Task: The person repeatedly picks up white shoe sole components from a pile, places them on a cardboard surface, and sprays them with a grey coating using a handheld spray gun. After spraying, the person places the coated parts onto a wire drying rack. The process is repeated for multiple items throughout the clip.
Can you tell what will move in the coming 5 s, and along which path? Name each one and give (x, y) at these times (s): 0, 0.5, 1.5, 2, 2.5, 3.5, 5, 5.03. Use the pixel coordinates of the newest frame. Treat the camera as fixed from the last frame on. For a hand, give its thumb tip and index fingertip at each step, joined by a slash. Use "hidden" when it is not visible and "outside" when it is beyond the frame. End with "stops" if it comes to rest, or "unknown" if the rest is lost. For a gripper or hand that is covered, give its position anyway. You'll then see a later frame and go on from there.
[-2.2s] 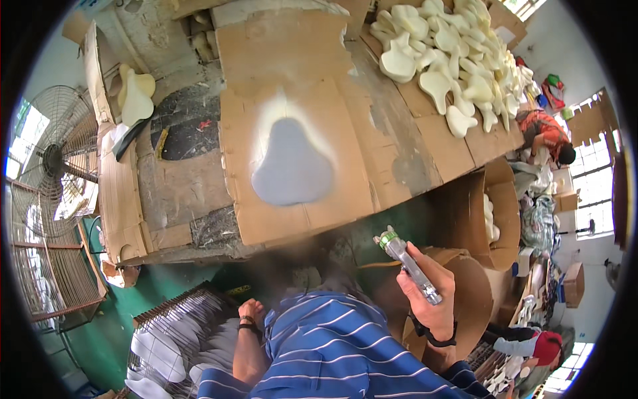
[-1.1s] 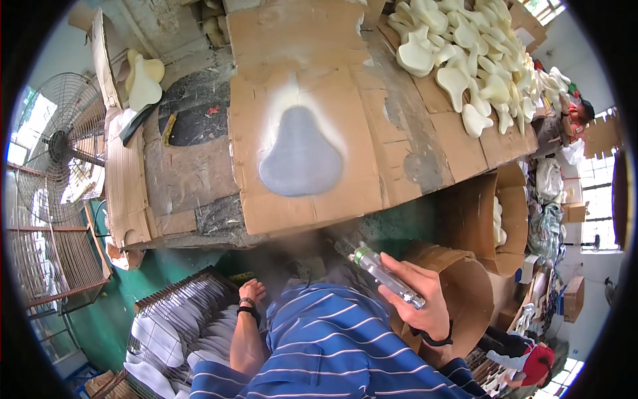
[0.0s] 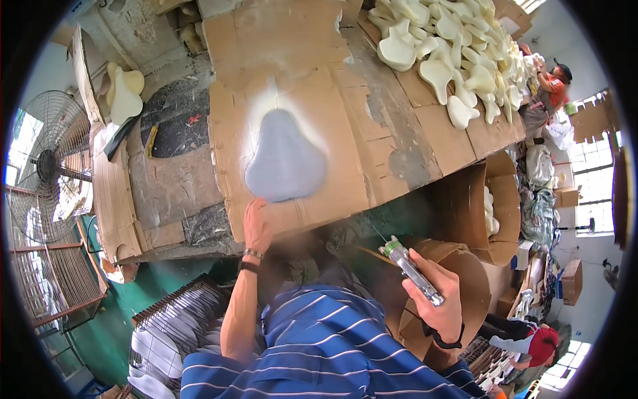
metal spray gun: (411, 270) (373, 286) (394, 276) (417, 269) (412, 281) (383, 231) hidden hidden
grey saddle-shaped cover: (284, 161) (284, 161) (284, 161) (284, 161) (284, 161) (264, 113) (224, 392) (224, 392)
left hand: (263, 224)/(262, 201) (243, 251)/(241, 237) (251, 240)/(253, 230) (250, 239)/(252, 229) (254, 202)/(250, 198) (226, 133)/(229, 120) (254, 391)/(252, 388) (251, 389)/(250, 385)
right hand: (406, 283)/(412, 251) (373, 299)/(371, 266) (391, 291)/(392, 258) (408, 283)/(414, 256) (409, 292)/(412, 267) (382, 243)/(380, 218) (326, 205)/(327, 203) (326, 206)/(328, 203)

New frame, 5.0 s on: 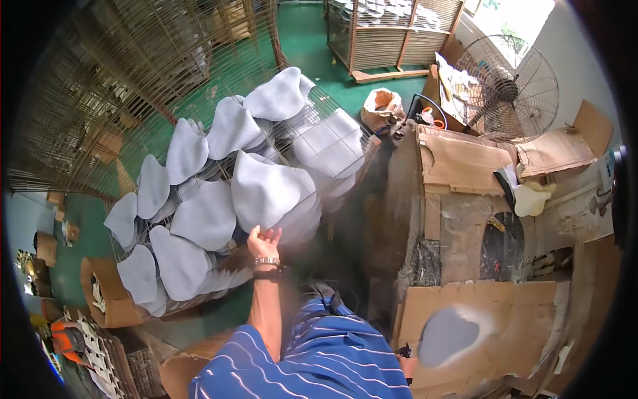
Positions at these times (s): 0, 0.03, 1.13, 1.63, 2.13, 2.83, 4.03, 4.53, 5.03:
metal spray gun: hidden hidden (399, 389) outside outside outside outside outside outside
left hand: (256, 227)/(260, 226) (258, 224)/(264, 226) (346, 255)/(340, 258) (364, 260)/(360, 259) (344, 265)/(343, 265) (349, 263)/(346, 262) (347, 269)/(345, 269) (351, 268)/(348, 267) (337, 261)/(335, 260)
right hand: (396, 357)/(396, 357) (396, 358)/(396, 359) (393, 390)/(405, 390) outside outside outside outside outside outside

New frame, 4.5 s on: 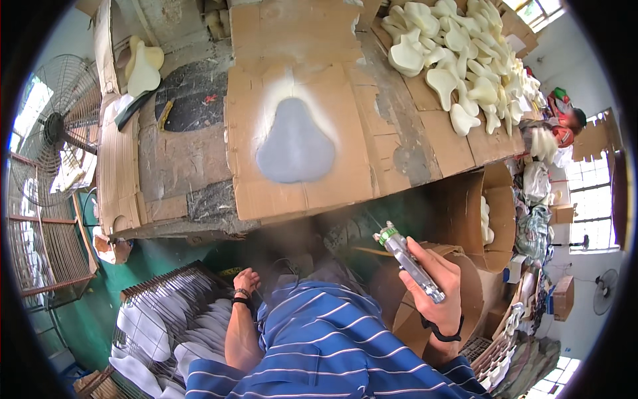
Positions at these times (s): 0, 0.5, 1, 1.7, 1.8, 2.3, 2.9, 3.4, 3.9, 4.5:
metal spray gun: (409, 262) (400, 304) (444, 259) (360, 189) (358, 190) (358, 188) (358, 185) (365, 177) (369, 226) (325, 234)
grey saddle-shaped cover: (295, 146) (295, 146) (295, 146) (295, 146) (295, 146) (296, 142) (261, 138) (235, 304) (117, 305) (141, 339)
left hand: (249, 268)/(251, 269) (248, 283)/(249, 282) (255, 280)/(258, 277) (262, 211)/(258, 205) (268, 194)/(261, 188) (275, 171)/(270, 167) (223, 171)/(215, 157) (235, 325)/(213, 313) (120, 334)/(112, 326) (155, 361)/(145, 352)
right hand: (406, 274)/(413, 237) (400, 310)/(404, 281) (437, 269)/(444, 245) (362, 197)/(364, 190) (360, 198)/(363, 194) (361, 198)/(364, 196) (361, 192)/(363, 193) (365, 186)/(367, 185) (375, 234)/(375, 229) (333, 243)/(336, 238)

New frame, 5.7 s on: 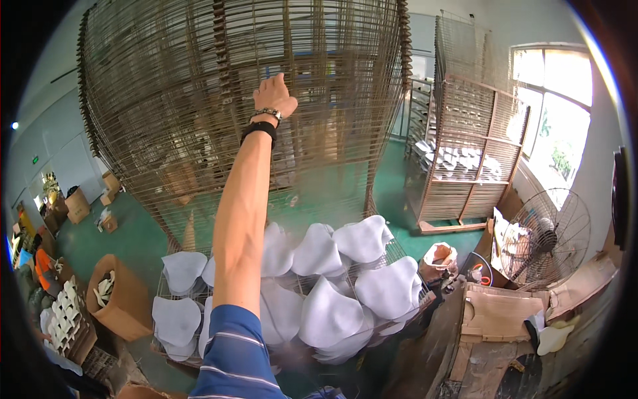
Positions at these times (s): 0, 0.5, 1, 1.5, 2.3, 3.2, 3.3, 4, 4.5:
wire rack shelf: (259, 130) (265, 185) (281, 295) (292, 285) (430, 359) stops
left hand: (289, 99)/(279, 77) (293, 132)/(286, 105) (342, 357)/(321, 332) (364, 352)/(355, 326) (335, 379)/(332, 380) outside stops

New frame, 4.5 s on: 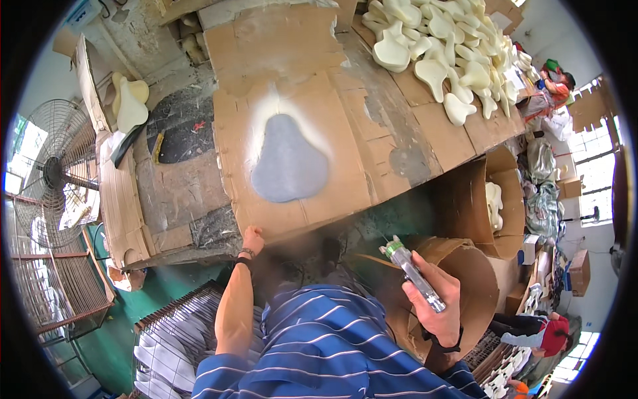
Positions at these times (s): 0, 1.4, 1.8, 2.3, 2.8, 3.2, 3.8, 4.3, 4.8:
metal spray gun: (413, 273) (415, 264) (406, 254) (410, 269) (421, 276) (432, 275) (414, 268) (383, 255) (318, 259)
grey saddle-shaped cover: (288, 164) (288, 164) (288, 164) (288, 164) (288, 164) (288, 164) (284, 161) (241, 152) (147, 349)
left hand: (257, 238)/(259, 232) (254, 236)/(257, 232) (254, 235)/(257, 232) (255, 236)/(257, 231) (256, 235)/(255, 230) (262, 197)/(256, 189) (259, 189)/(254, 189) (202, 177)/(200, 143) (163, 362)/(137, 339)
right hand: (406, 286)/(415, 253) (409, 276)/(416, 248) (398, 265)/(406, 236) (404, 281)/(409, 251) (415, 292)/(419, 260) (423, 288)/(429, 259) (408, 278)/(413, 254) (380, 265)/(377, 244) (323, 266)/(305, 254)

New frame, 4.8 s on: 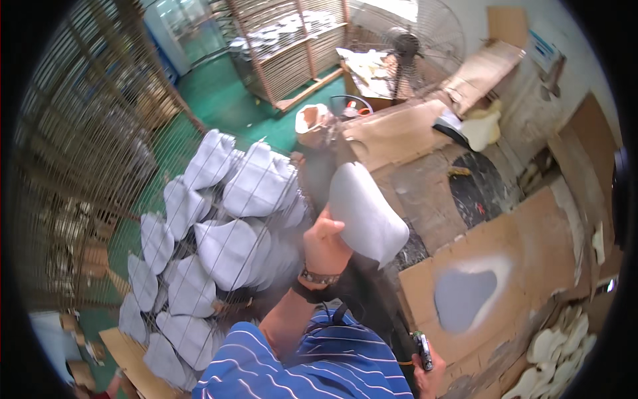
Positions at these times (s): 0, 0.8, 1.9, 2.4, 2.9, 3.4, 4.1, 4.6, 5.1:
metal spray gun: (423, 351) (394, 299) (389, 310) (379, 303) (379, 301) (382, 311) (427, 392) outside outside
grey saddle-shaped cover: (366, 214) (224, 115) (207, 154) (201, 115) (205, 150) (204, 145) hidden hidden hidden
left hand: (338, 224)/(352, 190) (191, 123)/(200, 110) (195, 175)/(195, 177) (177, 112)/(178, 110) (174, 162)/(177, 160) (204, 151)/(197, 148) (362, 262)/(365, 257) (311, 270)/(308, 274) (340, 268)/(341, 266)
right hand: (417, 356)/(425, 340) (398, 313)/(395, 297) (388, 317)/(389, 307) (376, 313)/(378, 299) (374, 312)/(377, 296) (375, 318)/(380, 310) (416, 394)/(439, 389) outside/(454, 398) outside

